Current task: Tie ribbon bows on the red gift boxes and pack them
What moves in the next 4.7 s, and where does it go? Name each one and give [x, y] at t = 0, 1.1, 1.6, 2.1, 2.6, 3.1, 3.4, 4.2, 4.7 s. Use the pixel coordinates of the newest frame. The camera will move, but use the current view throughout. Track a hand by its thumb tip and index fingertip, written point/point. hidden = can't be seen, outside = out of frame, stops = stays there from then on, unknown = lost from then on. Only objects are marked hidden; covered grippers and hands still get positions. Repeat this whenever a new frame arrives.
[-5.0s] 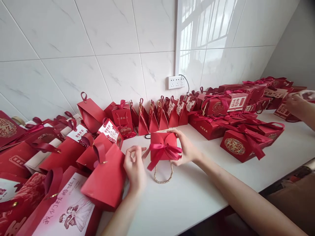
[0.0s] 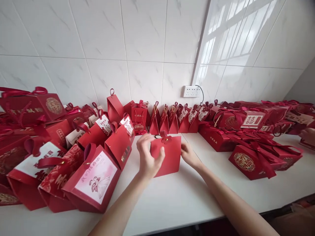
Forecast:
red triangular gift box with window and loop: [166, 155] [174, 167] [173, 166] [173, 166] [173, 166] [173, 166] [164, 149] [178, 166] [226, 195]
left hand: [161, 146]/[154, 139] [171, 152]/[172, 151] [170, 152]/[171, 153] [170, 152]/[169, 154] [168, 151]/[168, 153] [168, 150]/[168, 151] [159, 145]/[160, 144] [172, 152]/[173, 142] [220, 170]/[222, 163]
right hand: [175, 148]/[168, 147] [181, 152]/[176, 150] [180, 151]/[174, 148] [180, 149]/[176, 150] [178, 148]/[175, 151] [179, 147]/[175, 151] [176, 148]/[182, 135] [179, 151]/[179, 151] [229, 172]/[227, 175]

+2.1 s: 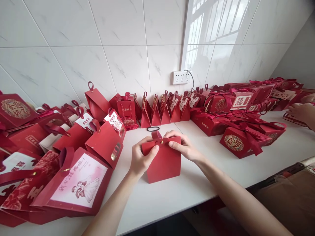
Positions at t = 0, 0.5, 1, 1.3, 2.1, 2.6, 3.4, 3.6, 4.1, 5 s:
red triangular gift box with window and loop: [163, 159] [163, 160] [163, 159] [153, 143] [168, 159] [216, 182] hidden hidden hidden hidden
left hand: [158, 145]/[158, 148] [157, 145]/[158, 147] [157, 144]/[157, 145] [147, 140]/[147, 138] [161, 145]/[160, 135] [210, 158]/[211, 151] unknown
right hand: [169, 141]/[165, 142] [167, 140]/[165, 143] [167, 139]/[165, 144] [165, 140]/[170, 126] [168, 143]/[169, 142] [218, 158]/[217, 161] unknown

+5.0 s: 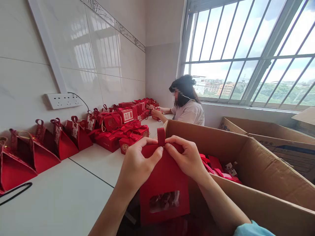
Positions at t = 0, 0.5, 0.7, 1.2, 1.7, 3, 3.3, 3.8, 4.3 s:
red triangular gift box with window and loop: [164, 184] [171, 187] [174, 187] [173, 185] [160, 175] [159, 162] [173, 157] [177, 148] [207, 121]
left hand: [161, 146]/[159, 144] [165, 148]/[163, 147] [168, 147]/[167, 144] [167, 147]/[165, 146] [145, 141]/[141, 133] unknown
right hand: [166, 144]/[160, 145] [170, 147]/[165, 147] [175, 146]/[168, 147] [176, 148]/[167, 144] [175, 157]/[170, 151] [179, 153]/[173, 147] [182, 144]/[187, 159] [196, 145]/[187, 144] [217, 123]/[216, 121]

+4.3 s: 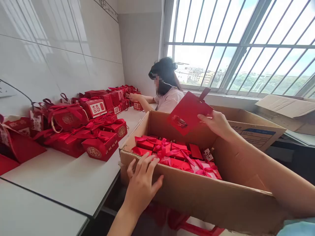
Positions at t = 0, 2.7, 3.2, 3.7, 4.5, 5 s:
red gift box with bow, gold emblem and rope handles: [68, 118] [68, 118] [68, 118] [58, 122] outside hidden
left hand: [159, 170]/[161, 160] [158, 169]/[162, 162] [70, 235]/[83, 207] unknown

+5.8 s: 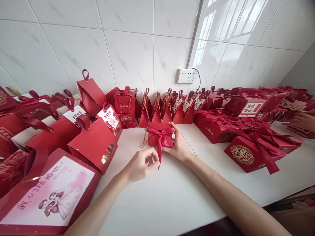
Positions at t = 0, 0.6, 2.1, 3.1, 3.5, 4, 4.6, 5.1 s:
red gift box with bow, gold emblem and rope handles: [160, 136] [155, 147] [154, 144] [157, 141] stops
left hand: [158, 163]/[155, 165] [147, 143]/[142, 150] [152, 153]/[150, 157] [159, 161]/[157, 165] stops
right hand: [159, 149]/[170, 122] [165, 151]/[164, 136] [160, 159]/[164, 130] [159, 162]/[175, 127] stops

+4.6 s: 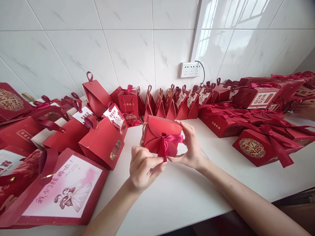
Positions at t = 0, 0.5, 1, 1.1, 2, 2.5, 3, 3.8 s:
red gift box with bow, gold emblem and rope handles: [161, 136] [162, 137] [162, 135] [161, 136] [162, 133] [165, 131] [165, 134] [165, 138]
left hand: [164, 157]/[162, 161] [163, 156]/[162, 160] [146, 143]/[144, 149] [145, 141]/[142, 149] [141, 137]/[145, 132] [151, 141]/[147, 128] [153, 141]/[145, 128] [154, 142]/[148, 130]
right hand: [164, 159]/[180, 122] [164, 159]/[178, 122] [165, 153]/[177, 121] [165, 153]/[176, 121] [167, 146]/[174, 120] [177, 126]/[166, 134] [177, 127]/[165, 135] [179, 126]/[164, 138]

